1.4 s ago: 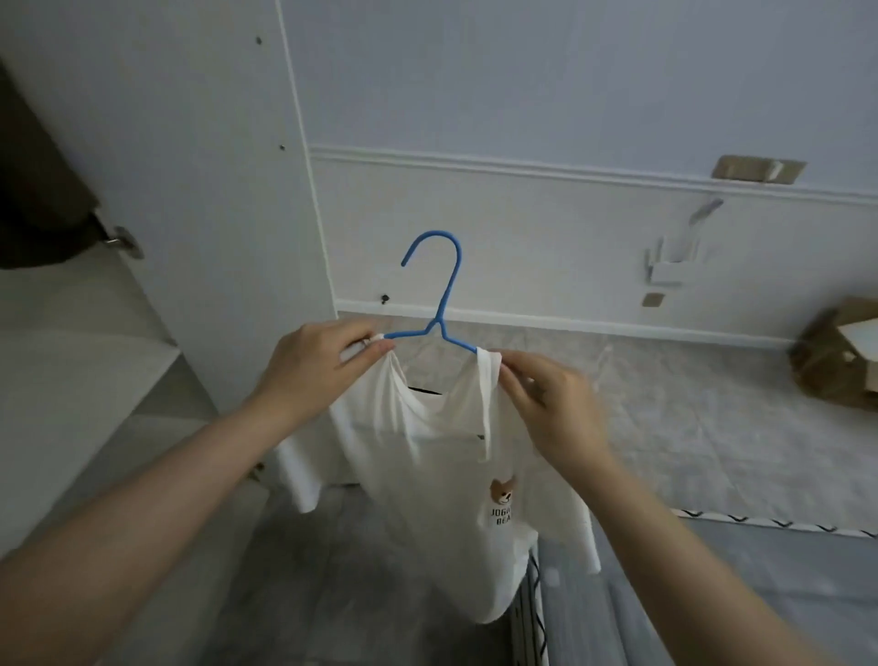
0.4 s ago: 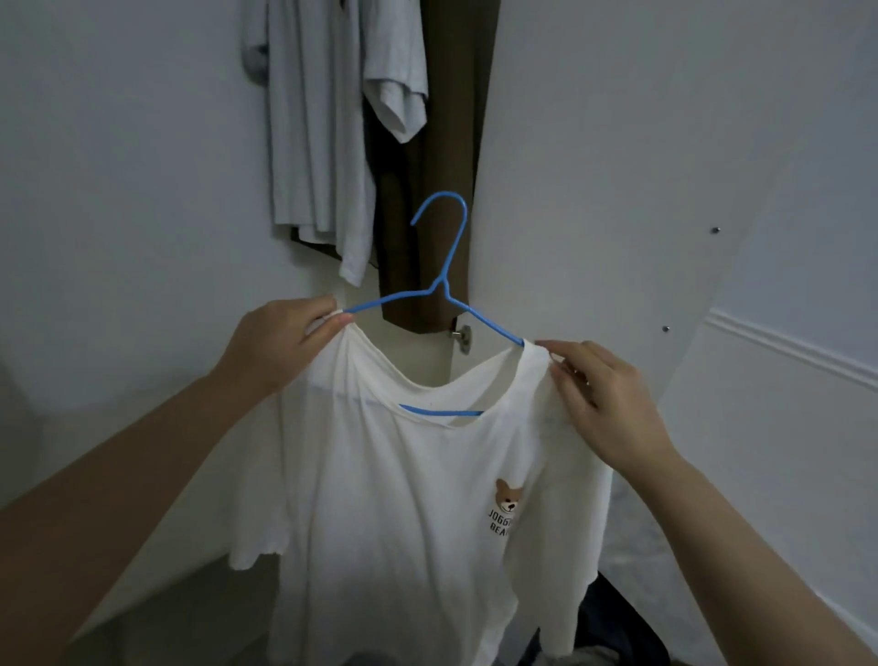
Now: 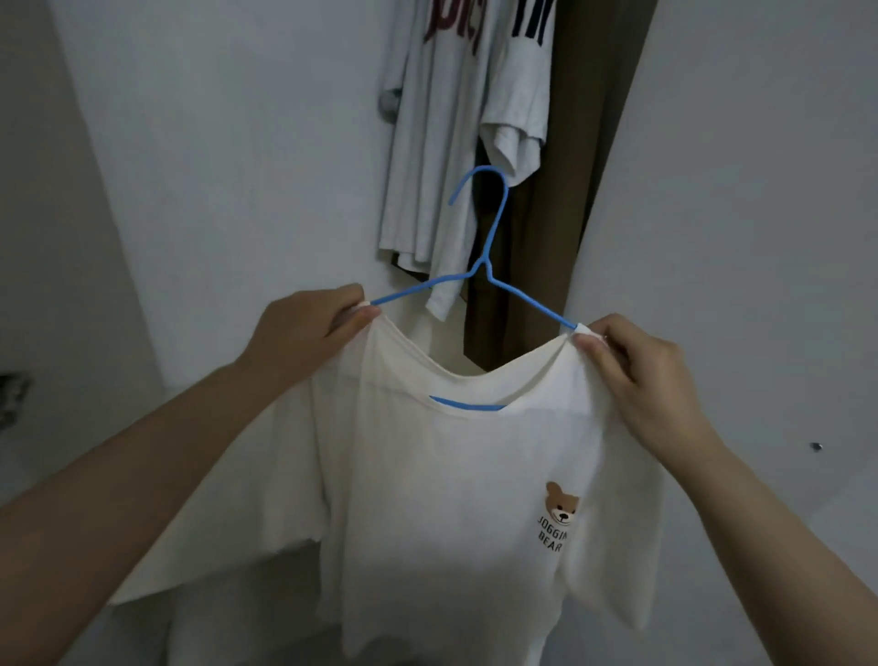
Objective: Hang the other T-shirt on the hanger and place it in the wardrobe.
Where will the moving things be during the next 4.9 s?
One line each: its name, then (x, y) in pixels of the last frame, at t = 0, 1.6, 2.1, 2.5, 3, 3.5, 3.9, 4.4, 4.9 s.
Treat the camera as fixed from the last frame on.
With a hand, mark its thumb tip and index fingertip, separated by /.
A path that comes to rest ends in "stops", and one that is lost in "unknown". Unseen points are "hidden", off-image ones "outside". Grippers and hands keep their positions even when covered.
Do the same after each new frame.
white T-shirt with bear print: (466, 501) (382, 89) (388, 80) (393, 73) (399, 63) (369, 69) (369, 69) (369, 69) hidden
blue hanger: (484, 264) hidden hidden hidden outside outside hidden hidden hidden
left hand: (372, 305)/(337, 321) (326, 1)/outside (350, 19)/outside (358, 27)/outside (386, 75)/(388, 29) (375, 251)/(379, 220) (378, 349)/(390, 335) (451, 439)/(463, 444) (630, 617)/(650, 639)

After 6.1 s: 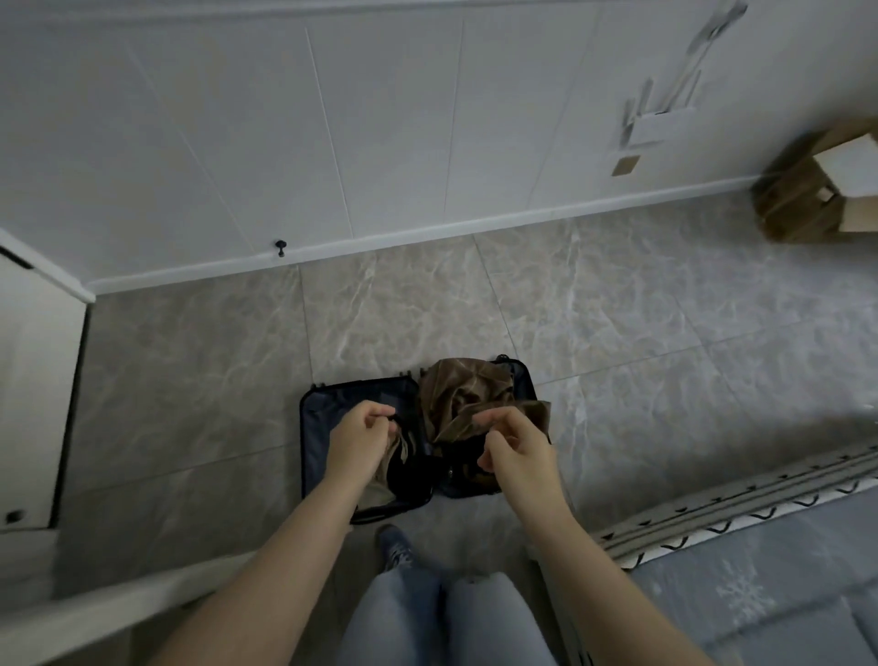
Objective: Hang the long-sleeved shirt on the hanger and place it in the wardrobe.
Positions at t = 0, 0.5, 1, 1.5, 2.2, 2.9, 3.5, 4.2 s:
khaki and black long-sleeved shirt: (398, 464) (398, 464) (398, 464) (388, 461) (389, 445) (446, 415) (529, 400) (592, 343)
left hand: (380, 416)/(397, 412) (356, 413)/(366, 408) (357, 450)/(358, 447) (367, 467)/(373, 466) (384, 449)/(387, 444) (410, 397)/(409, 373) (525, 346)/(544, 367) (657, 252)/(625, 260)
right hand: (496, 436)/(476, 425) (451, 396)/(437, 391) (426, 421)/(416, 421) (423, 443)/(411, 442) (415, 453)/(410, 454) (456, 397)/(441, 386) (569, 363)/(569, 373) (701, 365)/(717, 338)

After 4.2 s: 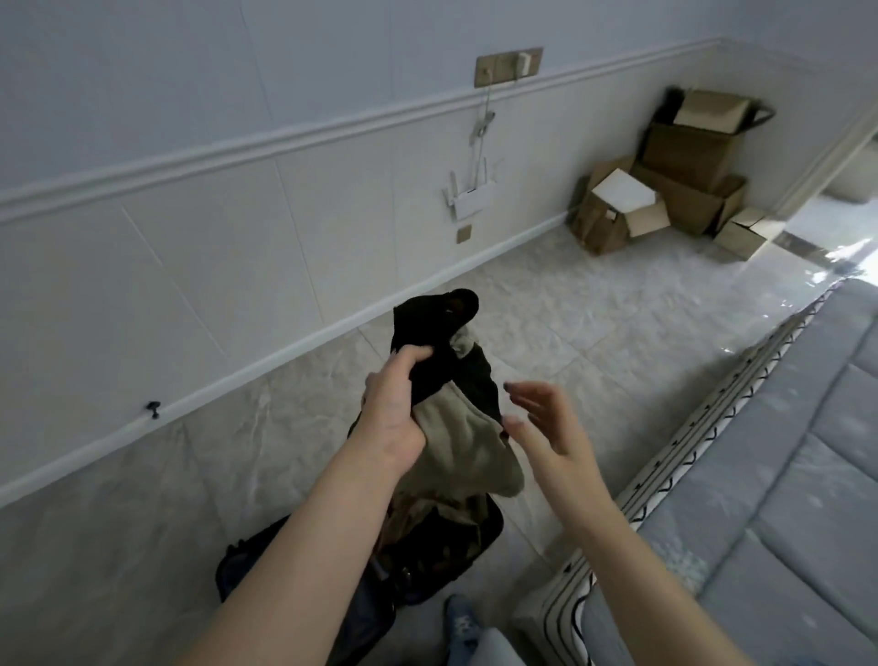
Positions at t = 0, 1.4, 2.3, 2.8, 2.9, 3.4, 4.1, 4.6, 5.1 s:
khaki and black long-sleeved shirt: (450, 412) (545, 487) (533, 484) (640, 528) (681, 538) (814, 635) outside outside outside
left hand: (437, 341)/(432, 345) (608, 307)/(594, 338) (609, 261)/(602, 291) (645, 402)/(575, 408) (638, 416)/(592, 414) (648, 400)/(666, 401) outside outside outside
right hand: (503, 415)/(506, 390) (611, 376)/(599, 369) (634, 445)/(655, 505) outside outside outside unknown

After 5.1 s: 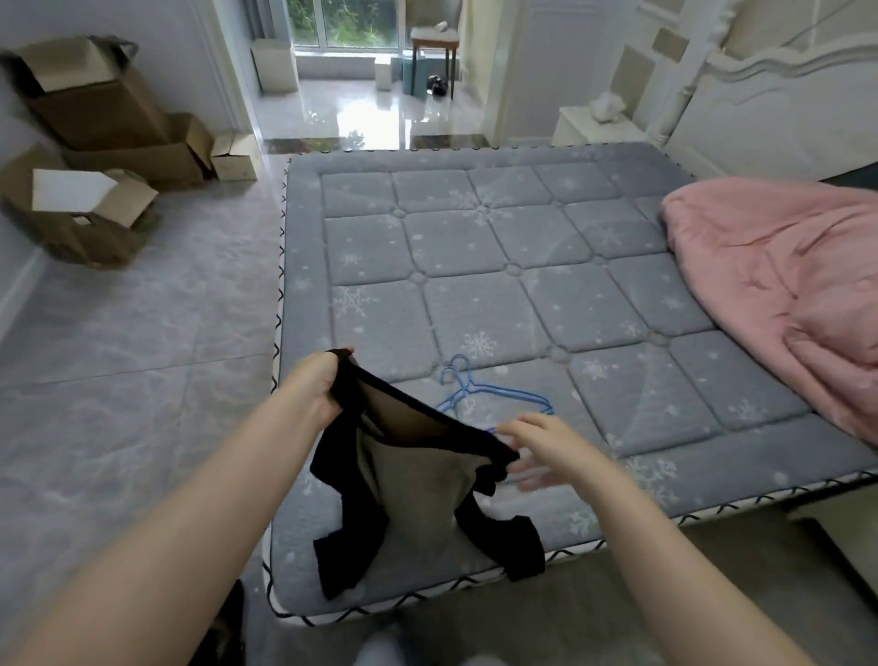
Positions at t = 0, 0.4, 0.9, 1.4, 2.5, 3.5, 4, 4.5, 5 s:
khaki and black long-sleeved shirt: (418, 474) (397, 475) (420, 441) (424, 429) (406, 435) (396, 443) (408, 419) (396, 395) (386, 405)
blue hanger: (464, 389) (464, 389) (464, 389) (466, 390) (455, 406) (458, 383) (437, 361) (410, 294) (408, 285)
left hand: (354, 353)/(352, 358) (370, 398)/(375, 401) (396, 393)/(396, 393) (402, 410)/(405, 398) (386, 411)/(386, 414) (346, 353)/(351, 366) (391, 357)/(383, 357) (375, 315)/(360, 324) (383, 303)/(353, 320)
right hand: (496, 431)/(498, 436) (504, 445)/(501, 447) (499, 396)/(492, 395) (491, 398)/(485, 389) (451, 397)/(462, 403) (449, 367)/(441, 375) (426, 347)/(416, 353) (452, 362)/(456, 374) (432, 364)/(429, 361)

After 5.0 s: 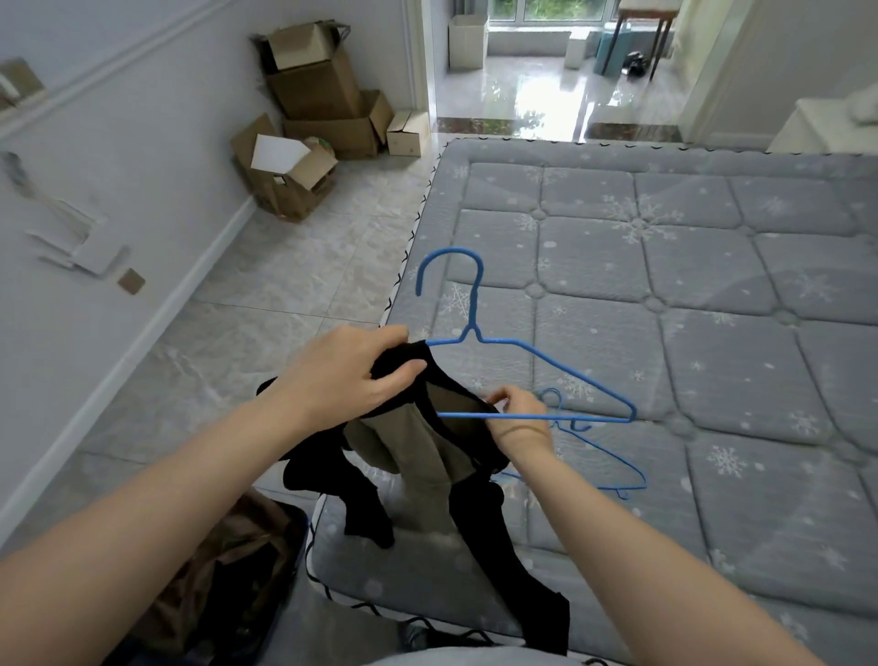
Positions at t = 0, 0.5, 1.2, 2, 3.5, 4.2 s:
khaki and black long-sleeved shirt: (412, 453) (433, 454) (429, 445) (426, 430) (391, 353) (365, 300)
blue hanger: (472, 330) (419, 322) (384, 318) (422, 313) (377, 151) (370, 31)
left hand: (416, 360)/(385, 366) (388, 352)/(369, 375) (344, 344)/(322, 358) (379, 340)/(352, 352) (335, 190)/(330, 204) (204, 112)/(210, 140)
right hand: (492, 411)/(489, 406) (560, 390)/(552, 382) (566, 375)/(568, 370) (513, 335)/(491, 326) (498, 188)/(499, 185) (574, 128)/(545, 146)

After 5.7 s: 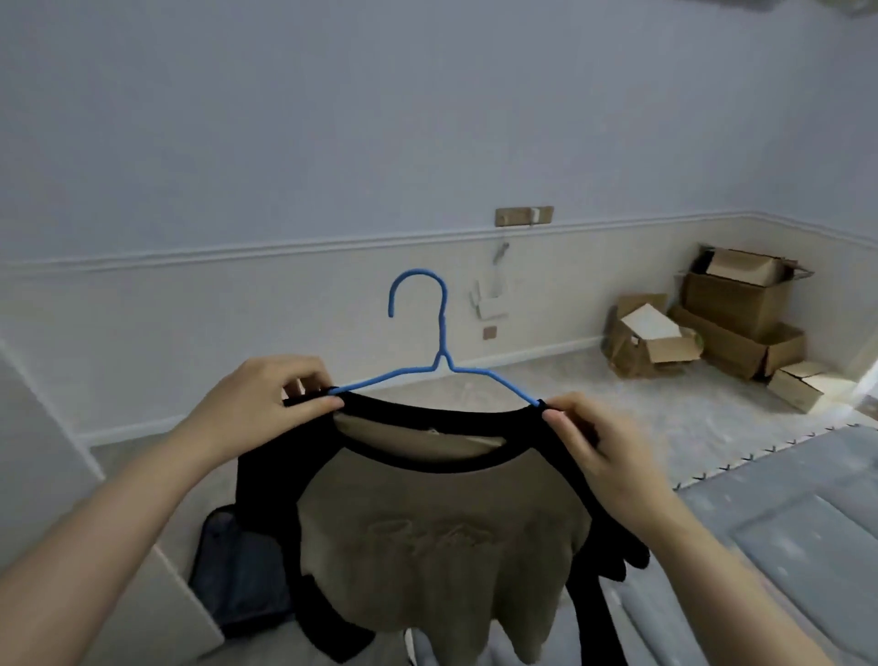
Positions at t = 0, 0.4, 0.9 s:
khaki and black long-sleeved shirt: (432, 529) (309, 534) (137, 569)
blue hanger: (443, 356) (266, 331) outside
left hand: (339, 403)/(325, 400) (132, 445)/(129, 386) outside
right hand: (546, 414)/(533, 415) (394, 378)/(383, 389) (213, 374)/(189, 392)

